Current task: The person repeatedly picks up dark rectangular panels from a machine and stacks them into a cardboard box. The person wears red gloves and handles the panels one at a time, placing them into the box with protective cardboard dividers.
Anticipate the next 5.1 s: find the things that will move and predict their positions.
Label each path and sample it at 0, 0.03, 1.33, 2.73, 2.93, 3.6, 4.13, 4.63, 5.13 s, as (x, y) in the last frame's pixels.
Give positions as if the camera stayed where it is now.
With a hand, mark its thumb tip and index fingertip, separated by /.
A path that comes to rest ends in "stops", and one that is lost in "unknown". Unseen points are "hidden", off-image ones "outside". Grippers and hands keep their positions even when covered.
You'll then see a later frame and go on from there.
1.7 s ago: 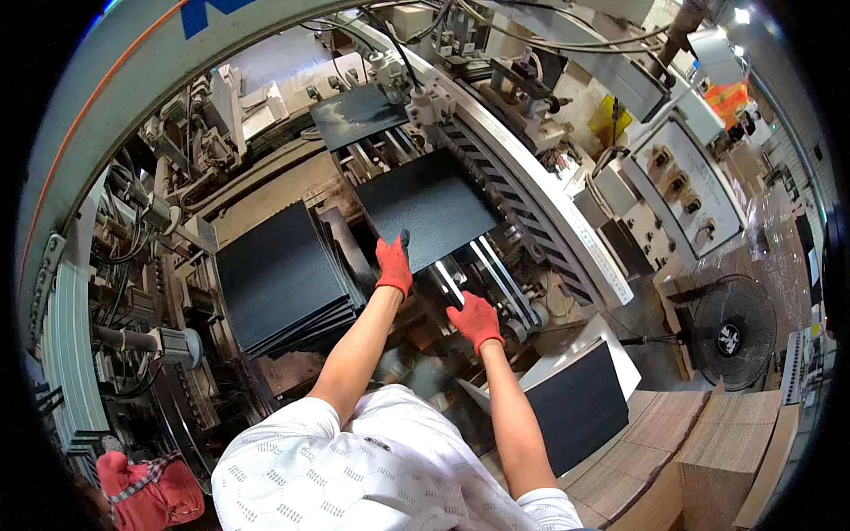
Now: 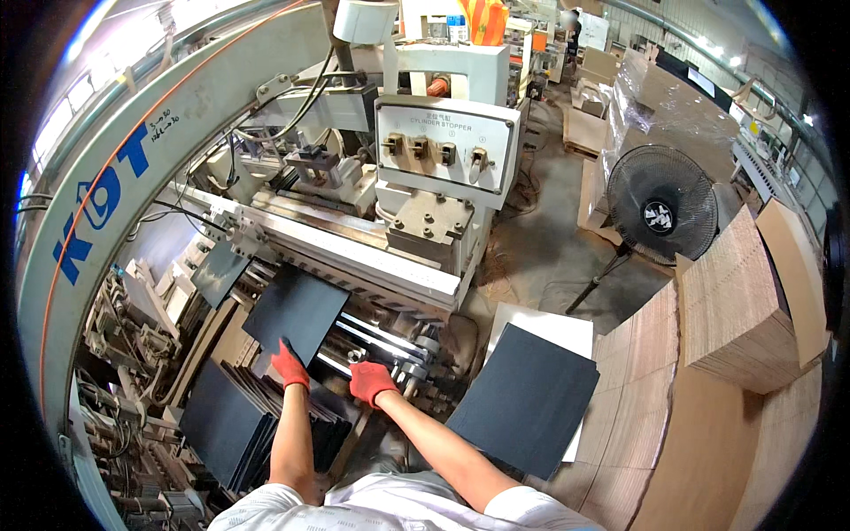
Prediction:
dark rectangular panel: (296, 313) (299, 310) (308, 308) (520, 413) (551, 400) (524, 394) (524, 395) stops
left hand: (280, 337)/(282, 341) (279, 337)/(281, 340) (300, 334)/(299, 339) (369, 376)/(367, 359) (366, 354)/(360, 350) (361, 343)/(357, 343) (364, 342)/(356, 336) (367, 341)/(357, 339) (365, 336)/(361, 329)
right hand: (354, 376)/(355, 376) (353, 376)/(354, 375) (361, 375)/(376, 370) (553, 488)/(574, 472) (590, 468)/(600, 454) (546, 407)/(561, 397) (547, 408)/(563, 399) (544, 408)/(560, 399) (538, 405)/(554, 399)

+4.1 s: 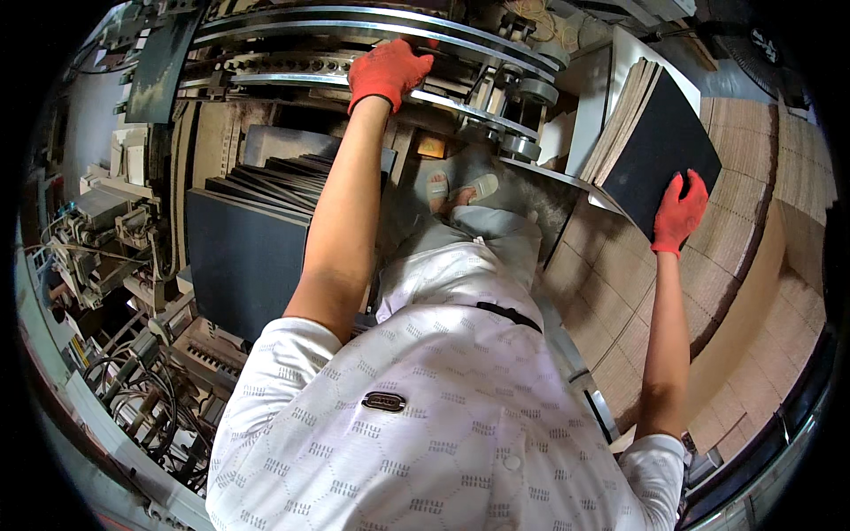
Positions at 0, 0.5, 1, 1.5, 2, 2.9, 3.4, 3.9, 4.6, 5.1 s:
left hand: (431, 57)/(407, 52) (437, 55)/(409, 56) (427, 49)/(409, 43) (423, 47)/(405, 42) (446, 46)/(422, 47) (394, 181)/(397, 188) (397, 178)/(405, 180) (401, 175)/(404, 182) (401, 181)/(403, 174) (407, 181)/(411, 174)

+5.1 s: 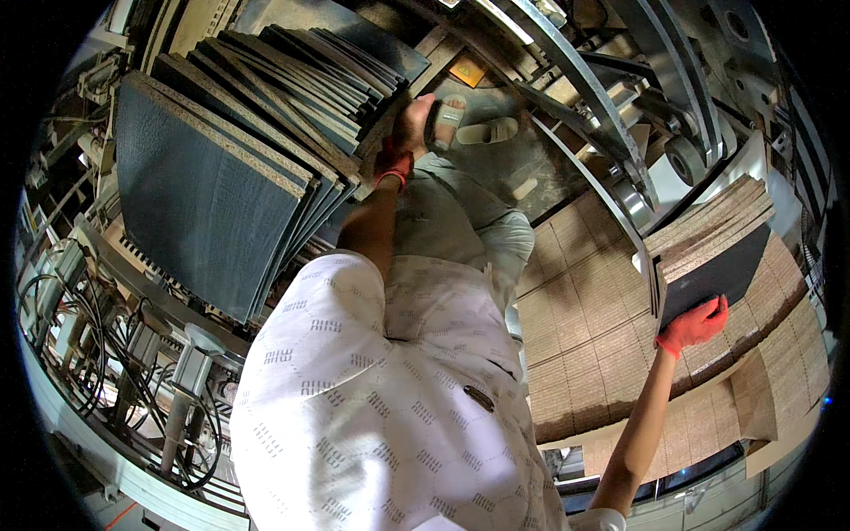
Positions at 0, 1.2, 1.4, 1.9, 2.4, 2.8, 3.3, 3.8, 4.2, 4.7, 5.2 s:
stack of dark panels: (709, 255) (709, 255) (709, 255) (709, 255) (709, 255) (709, 255) (704, 260) (689, 216) (686, 200) (678, 238) (706, 263)
left hand: (431, 102)/(438, 96) (480, 120)/(475, 110) (494, 120)/(491, 109) (573, 269)/(595, 253) outside outside (749, 241)/(767, 216) (739, 200)/(721, 167) (739, 168)/(714, 138) (711, 227)/(691, 194) (707, 219)/(688, 208)
right hand: (716, 299)/(724, 297) (709, 290)/(717, 292) (710, 285)/(719, 288) (708, 281)/(718, 287) (702, 282)/(718, 281) (696, 285)/(709, 286) (701, 293)/(703, 295) (642, 299)/(628, 296) (624, 251)/(641, 230) (608, 268)/(652, 284) (696, 346)/(688, 312)

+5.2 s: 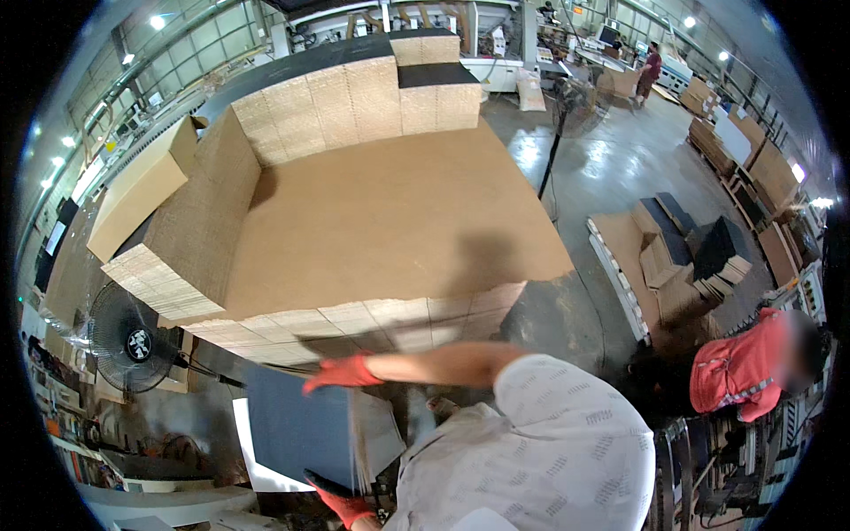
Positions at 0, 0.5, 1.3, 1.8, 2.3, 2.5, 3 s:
stack of dark panels: (305, 427) (272, 451) (269, 444) (271, 444) (310, 426) (296, 430) (297, 428)
left hand: (310, 474)/(319, 458) (303, 487)/(312, 487) (253, 488)/(232, 487) (255, 490)/(241, 484) (272, 483)/(255, 468) (252, 488)/(228, 464) (253, 483)/(230, 464)
right hand: (316, 393)/(324, 385) (297, 445)/(259, 405) (307, 450)/(262, 401) (317, 408)/(303, 382) (379, 400)/(367, 379) stops

